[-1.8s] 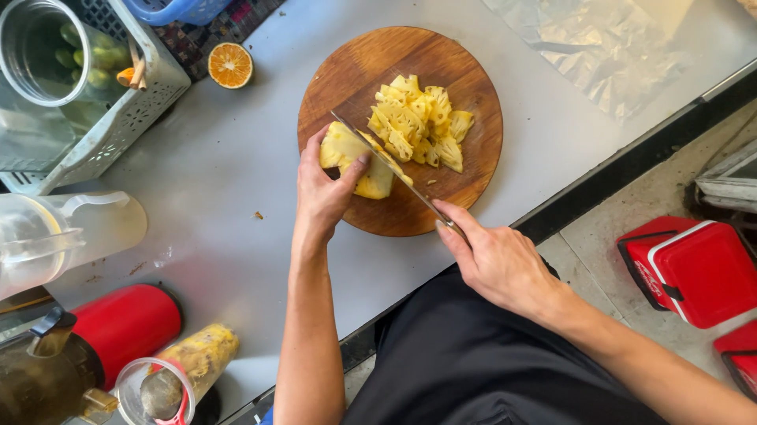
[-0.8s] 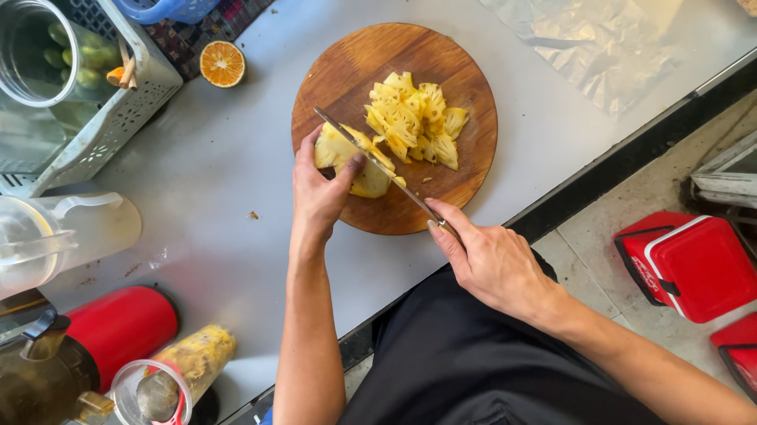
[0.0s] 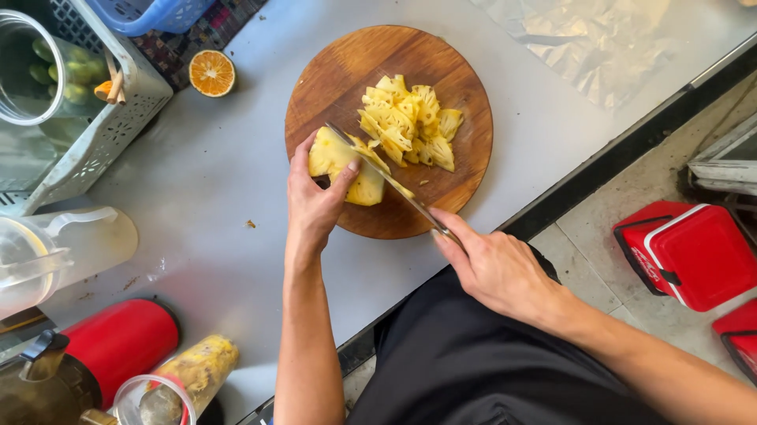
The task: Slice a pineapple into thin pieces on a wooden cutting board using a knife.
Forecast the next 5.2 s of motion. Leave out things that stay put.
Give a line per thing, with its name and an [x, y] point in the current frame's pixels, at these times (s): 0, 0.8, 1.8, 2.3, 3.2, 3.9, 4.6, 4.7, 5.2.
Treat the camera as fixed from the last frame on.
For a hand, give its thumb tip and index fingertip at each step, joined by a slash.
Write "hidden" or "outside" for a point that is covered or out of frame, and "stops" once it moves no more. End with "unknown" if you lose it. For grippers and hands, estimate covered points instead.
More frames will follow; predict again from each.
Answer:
kitchen knife with wooden handle: [400, 189] [399, 169] [387, 166] [387, 169] [396, 172] [399, 165] [401, 174] [402, 179] [400, 201]
large peeled pineapple chunk: [348, 166] [355, 177] [342, 187] [349, 179] [344, 174] [339, 189] [358, 178] [358, 178] [342, 190]
left hand: [361, 162]/[322, 130] [338, 183]/[316, 186] [354, 208]/[320, 170] [357, 199]/[330, 168] [356, 195]/[327, 165] [322, 196]/[297, 177] [361, 168]/[323, 156] [359, 167]/[323, 156] [337, 182]/[307, 174]
right hand: [443, 239]/[431, 217] [436, 216]/[425, 206] [437, 222]/[417, 205] [438, 224]/[419, 204] [441, 229]/[422, 210] [448, 224]/[429, 203] [449, 232]/[432, 208] [447, 233]/[432, 209] [448, 249]/[432, 227]

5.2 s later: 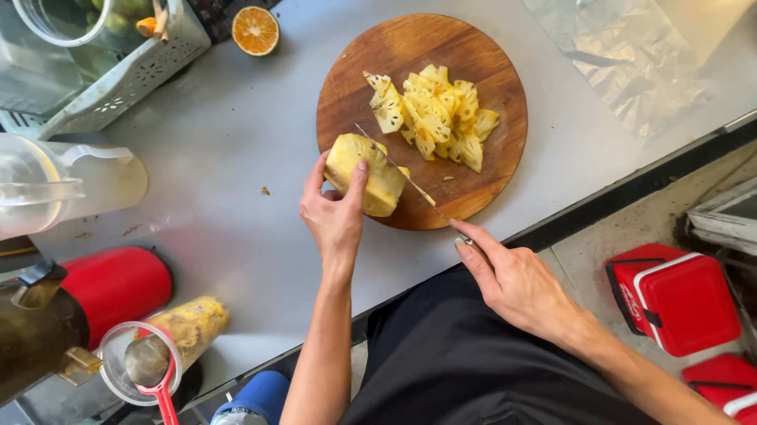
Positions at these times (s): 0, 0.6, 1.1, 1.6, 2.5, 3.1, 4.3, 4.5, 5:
kitchen knife with wooden handle: [423, 196] [416, 169] [411, 171] [411, 175] [413, 180] [410, 177] [409, 178] [415, 185] [431, 174]
right hand: [464, 250]/[449, 226] [452, 228]/[440, 208] [448, 225]/[437, 210] [452, 233]/[439, 214] [454, 239]/[441, 222] [450, 234]/[438, 216] [447, 231]/[435, 214] [456, 244]/[444, 226] [456, 229]/[447, 214]

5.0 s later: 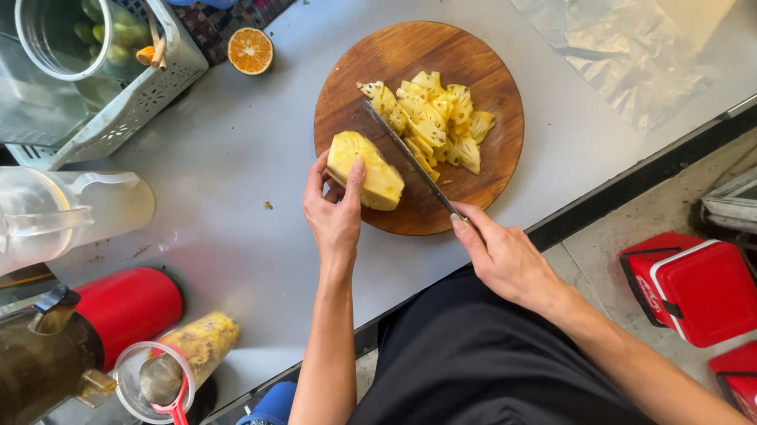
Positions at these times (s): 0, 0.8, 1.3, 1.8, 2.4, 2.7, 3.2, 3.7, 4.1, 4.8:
kitchen knife with wooden handle: [423, 172] [400, 181] [397, 180] [397, 177] [404, 191] [403, 176] [453, 128] [477, 82] [486, 70] [417, 107]
large peeled pineapple chunk: [364, 171] [361, 167] [359, 169] [359, 166] [359, 167] [357, 169] [328, 168] outside outside hidden
left hand: [358, 159]/[330, 149] [358, 156]/[329, 150] [359, 156]/[328, 148] [356, 154]/[326, 148] [358, 156]/[329, 148] [350, 159]/[324, 149] [310, 173]/[301, 154] outside outside [472, 165]/[471, 104]
right hand: [452, 226]/[443, 212] [442, 233]/[429, 215] [433, 224]/[422, 206] [439, 232]/[426, 215] [439, 239]/[427, 221] [440, 219]/[428, 203] [481, 200]/[469, 185] [495, 146]/[487, 127] [505, 137]/[496, 120] [483, 173]/[475, 92]

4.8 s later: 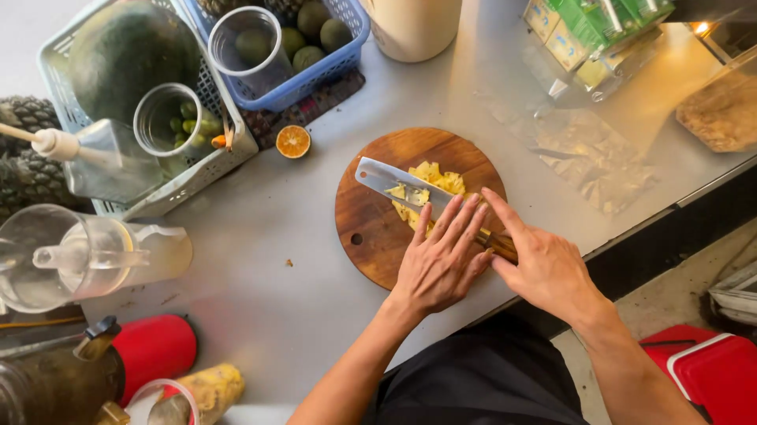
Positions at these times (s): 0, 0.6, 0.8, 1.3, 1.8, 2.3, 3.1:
kitchen knife with wooden handle: [440, 203] [546, 221] [513, 219] [491, 220] [488, 241] [493, 224] [538, 187]
pile of thin pineapple slices: [428, 195] [428, 195] [428, 202] [436, 207] [435, 211] [448, 229] [448, 229]
left hand: [486, 254]/[484, 205] [393, 208]/[387, 175] [390, 184]/[377, 157] [424, 200]/[397, 172] [462, 206]/[418, 162] [366, 185]/[369, 153] [361, 187]/[376, 197]
right hand: [497, 261]/[488, 195] [587, 284]/[581, 236] [542, 268]/[541, 241] [520, 267]/[513, 247] [517, 271]/[496, 258] [517, 276]/[507, 250] [517, 231]/[514, 221]

